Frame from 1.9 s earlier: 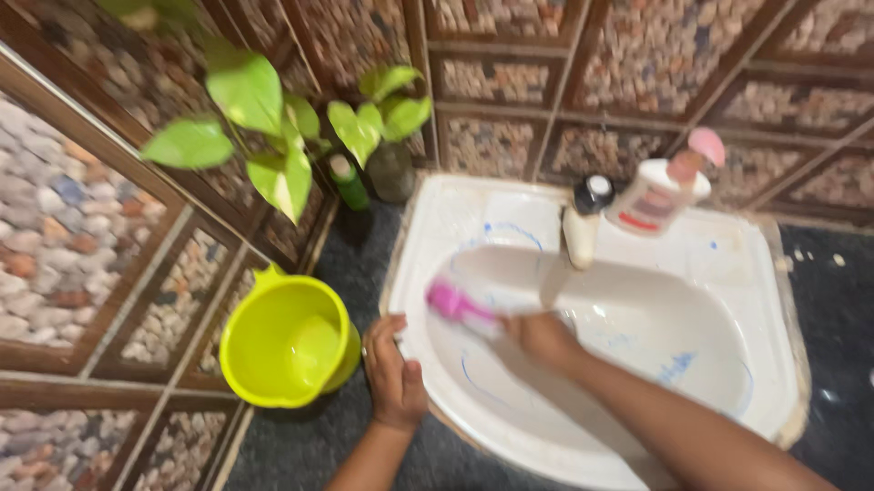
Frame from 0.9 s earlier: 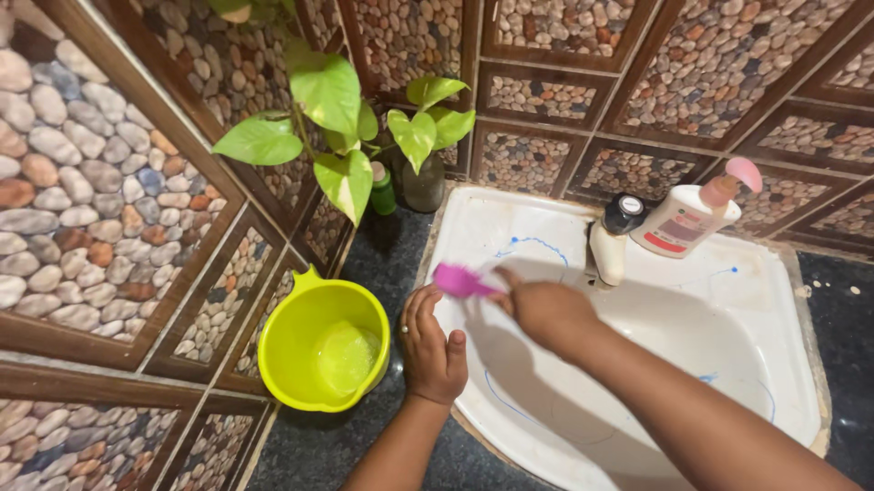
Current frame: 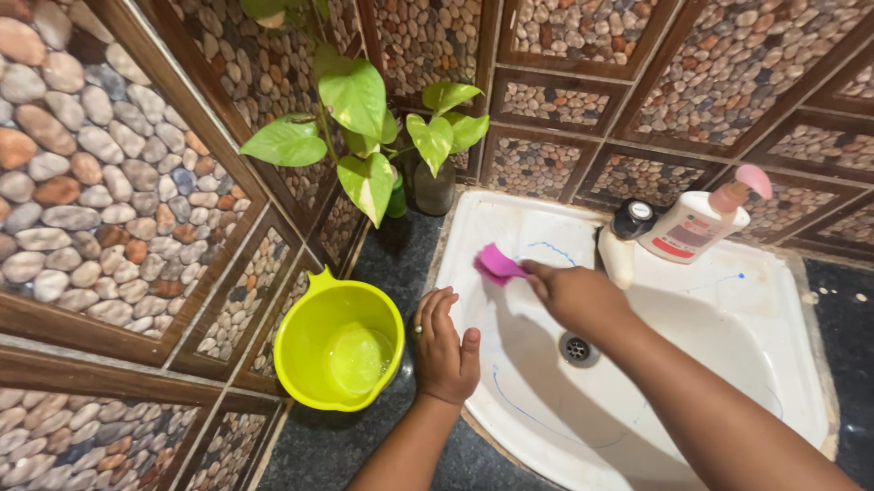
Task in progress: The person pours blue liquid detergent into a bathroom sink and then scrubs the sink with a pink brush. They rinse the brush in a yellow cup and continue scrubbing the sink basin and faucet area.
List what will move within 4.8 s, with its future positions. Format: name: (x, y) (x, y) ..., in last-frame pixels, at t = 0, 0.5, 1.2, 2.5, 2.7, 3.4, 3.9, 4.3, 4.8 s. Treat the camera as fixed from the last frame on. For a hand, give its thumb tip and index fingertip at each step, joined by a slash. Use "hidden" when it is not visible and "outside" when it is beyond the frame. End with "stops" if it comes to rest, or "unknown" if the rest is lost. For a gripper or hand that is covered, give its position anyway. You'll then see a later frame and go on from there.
pink scrub brush: (515, 270) (550, 230) (537, 265) (592, 318) (589, 319) (631, 315) (728, 330) (732, 297) (732, 298)
right hand: (534, 282)/(527, 267) (569, 247)/(561, 243) (556, 283)/(546, 270) (627, 345)/(592, 320) (623, 345)/(595, 326) (669, 344)/(636, 327) (749, 344)/(741, 324) (747, 310)/(743, 300) (756, 310)/(746, 302)

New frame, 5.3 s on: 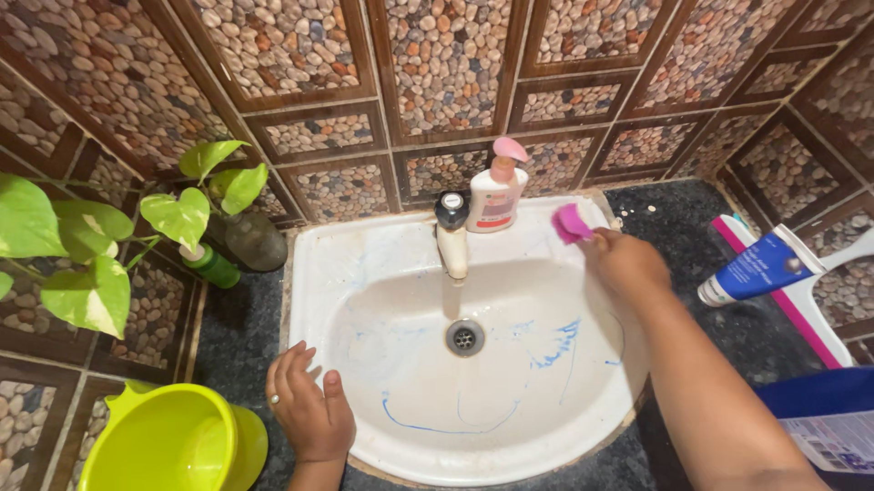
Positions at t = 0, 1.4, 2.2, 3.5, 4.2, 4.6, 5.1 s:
pink scrub brush: (583, 232) (500, 273) (511, 279) (520, 232) (511, 240) (509, 247) (531, 228)
white soap bottle with pink pump: (496, 198) (553, 182) (686, 194) stops
left hand: (335, 369)/(313, 350) (506, 249)/(515, 263) (516, 253)/(529, 275) (403, 349)/(396, 340) (337, 384)/(335, 381) (319, 387)/(317, 386) (321, 378)/(320, 377)
right hand: (594, 237)/(590, 232) (540, 189)/(570, 148) (655, 214)/(755, 193) (531, 243)/(524, 233) (527, 252)/(523, 248) (524, 261)/(515, 250) (540, 240)/(537, 228)

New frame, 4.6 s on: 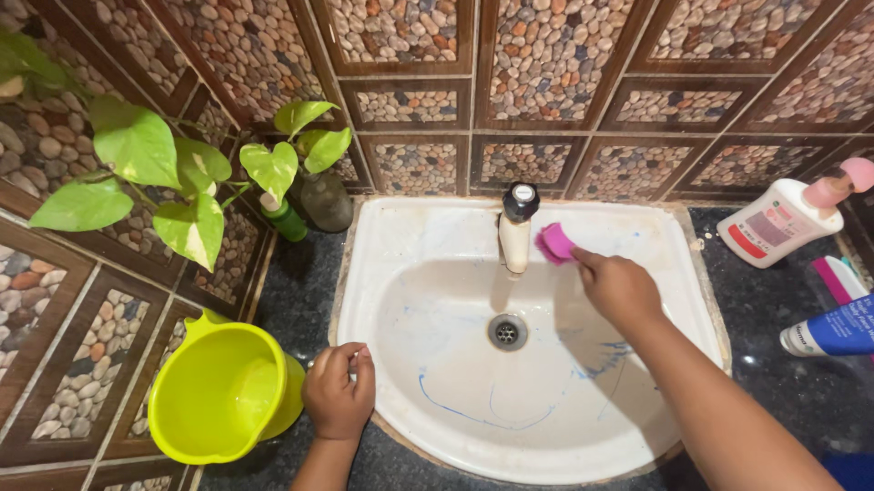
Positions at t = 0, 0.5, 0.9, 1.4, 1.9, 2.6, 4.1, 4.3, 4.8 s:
pink scrub brush: (568, 251) (596, 235) (589, 236) (561, 255) (581, 256) (576, 293) (519, 420) (594, 376) (636, 353)
left hand: (364, 351)/(363, 350) (367, 343)/(366, 342) (374, 330)/(372, 330) (371, 329)/(370, 328) (418, 287)/(415, 282) (482, 265)/(480, 249) (529, 328)/(526, 315) (519, 345)/(523, 336) (496, 315)/(500, 307)
right hand: (582, 268)/(574, 255) (603, 249)/(601, 237) (596, 252)/(596, 239) (577, 274)/(569, 257) (591, 270)/(586, 260) (593, 307)/(598, 311) (535, 427)/(520, 416) (595, 387)/(608, 389) (634, 364)/(649, 362)

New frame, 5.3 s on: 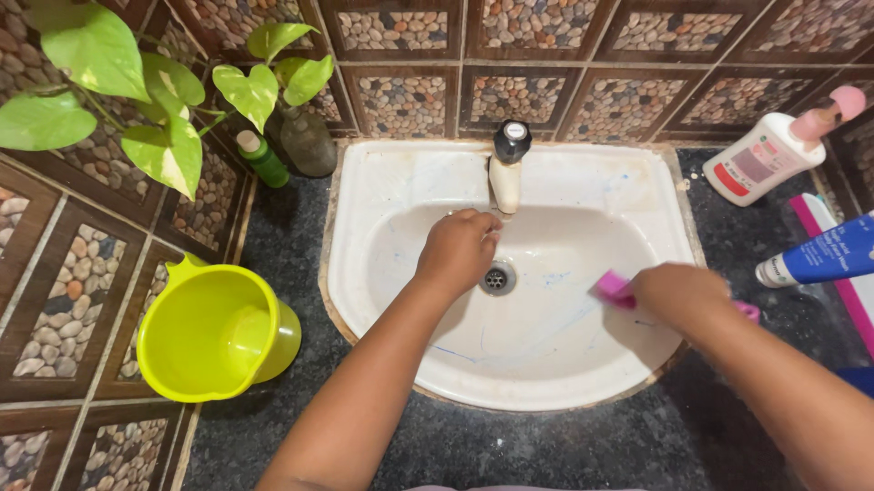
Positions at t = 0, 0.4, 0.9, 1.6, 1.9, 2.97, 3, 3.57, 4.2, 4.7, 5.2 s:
pink scrub brush: (624, 291) (616, 326) (640, 326) (579, 327) (567, 293) (503, 335) (517, 321) (565, 250) (514, 321) (543, 328) (476, 297)
left hand: (494, 237)/(497, 230) (503, 237)/(506, 229) (508, 201)/(509, 191) (535, 138)/(530, 109) (520, 129)/(528, 110) (525, 136)/(531, 116) (526, 137)/(531, 117) (521, 134)/(528, 115) (504, 282)/(507, 279) (503, 332)/(514, 342) (397, 269)/(403, 261)
right hand: (630, 313)/(633, 310) (618, 344)/(616, 336) (658, 335)/(650, 329) (580, 343)/(590, 342) (578, 303)/(577, 314) (529, 330)/(530, 334) (530, 331)/(535, 337) (565, 272)/(563, 274) (528, 322)/(532, 314) (581, 338)/(550, 316) (490, 315)/(479, 312)

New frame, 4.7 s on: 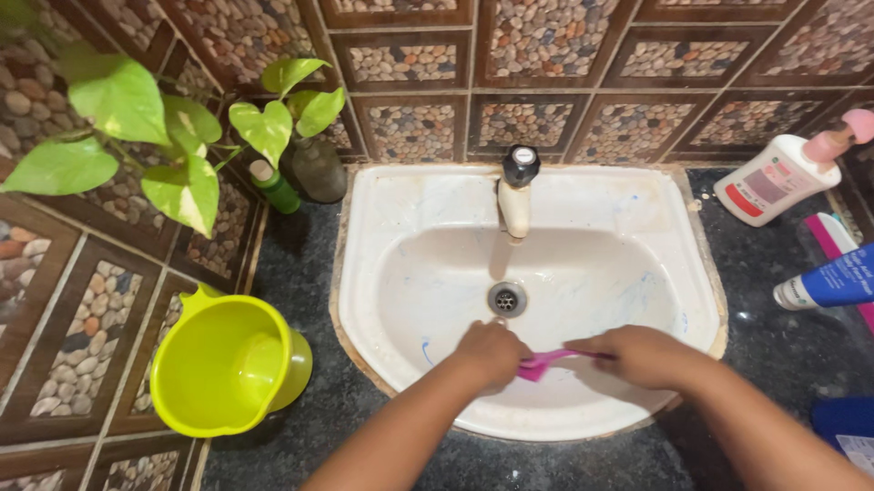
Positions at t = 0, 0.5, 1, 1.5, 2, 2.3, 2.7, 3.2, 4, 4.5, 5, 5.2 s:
pink scrub brush: (554, 356) (486, 324) (542, 328) (475, 326) (449, 329) (518, 369) (484, 362) (455, 337) (450, 354) (439, 366) (506, 387) (540, 397)
yellow plastic mug: (228, 363) (228, 363) (228, 363) (228, 363) (228, 363) (228, 363) (228, 363) (228, 363) (228, 363) (228, 363) (193, 396) (214, 357)
left hand: (514, 361)/(526, 371) (408, 301)/(414, 293) (409, 306)/(406, 295) (413, 303)/(412, 294) (389, 300)/(390, 289) (383, 297)/(383, 288) (394, 296)/(394, 287) (391, 297)/(392, 288) (427, 300)/(423, 285) (441, 378)/(448, 361) (367, 365)/(359, 328) (396, 374)/(394, 341)
right hand: (593, 366)/(561, 343) (501, 344)/(489, 340) (566, 319)/(559, 324) (491, 313)/(505, 329) (460, 323)/(489, 339) (524, 356)/(541, 362) (502, 353)/(517, 357) (470, 337)/(490, 347) (462, 351)/(491, 355) (442, 376)/(450, 364) (222, 378)/(237, 330) (277, 342)/(284, 309)

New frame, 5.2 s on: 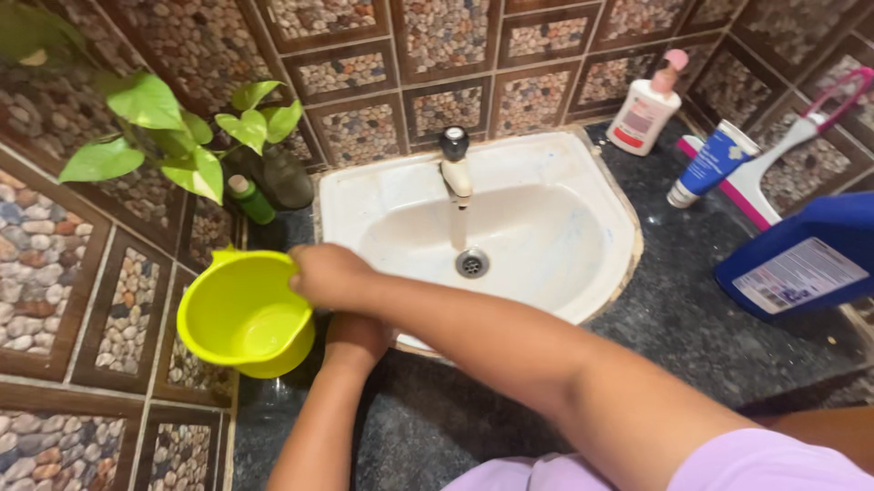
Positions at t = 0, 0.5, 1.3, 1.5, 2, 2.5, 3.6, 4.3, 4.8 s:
pink scrub brush: (505, 290) (560, 290) (648, 282) (699, 301) (788, 351) (792, 352) (632, 226) (510, 320) (452, 310)
yellow plastic mug: (249, 311) (555, 177) (783, 345) (806, 360) outside outside outside hidden hidden
left hand: (394, 306)/(387, 283) (552, 286)/(563, 280) (646, 281)/(656, 279) (691, 298)/(711, 298) (773, 341)/(803, 351) (782, 345)/(807, 355) (641, 254)/(645, 257) (433, 244)/(440, 235) (372, 226)/(375, 217)
right hand: (298, 282)/(298, 262) (617, 181)/(607, 163) (848, 344)/(850, 317) (870, 357)/(868, 330) outside outside (658, 271)/(667, 243) (520, 315)/(509, 314) (461, 300)/(448, 307)

